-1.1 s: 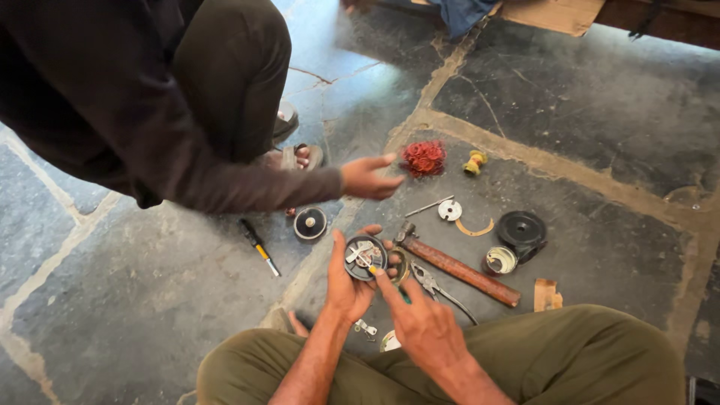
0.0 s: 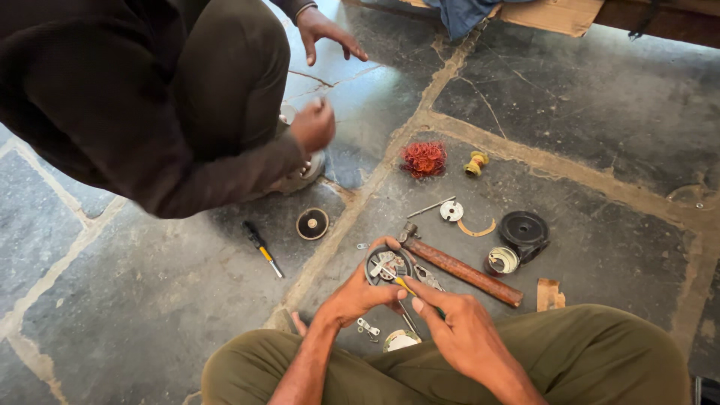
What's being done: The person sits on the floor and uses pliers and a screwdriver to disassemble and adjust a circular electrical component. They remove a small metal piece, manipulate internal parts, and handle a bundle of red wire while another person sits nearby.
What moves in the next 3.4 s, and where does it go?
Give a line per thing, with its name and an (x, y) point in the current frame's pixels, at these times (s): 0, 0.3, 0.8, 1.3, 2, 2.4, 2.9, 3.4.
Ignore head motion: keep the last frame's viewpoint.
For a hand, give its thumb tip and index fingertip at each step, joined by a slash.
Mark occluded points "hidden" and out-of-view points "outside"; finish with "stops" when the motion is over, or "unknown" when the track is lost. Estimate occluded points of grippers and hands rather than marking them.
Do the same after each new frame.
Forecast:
round black electrical component with metal internals: (387, 267) (390, 269) (390, 267) (361, 254) (370, 256) (370, 254) (365, 256) (371, 251)
screwdriver with yellow and green handle: (406, 287) (412, 288) (416, 283) (414, 271) (387, 272) (387, 271) (381, 270) (390, 268)
left hand: (402, 293)/(398, 246) (405, 296)/(402, 248) (407, 288)/(400, 245) (327, 237)/(368, 230) (374, 267)/(381, 233) stops
right hand: (417, 304)/(407, 277) (421, 302)/(410, 276) (420, 293)/(409, 273) (421, 288)/(417, 260) (413, 308)/(394, 268) (402, 300)/(390, 271) (398, 302)/(388, 273) (400, 280)/(388, 257)

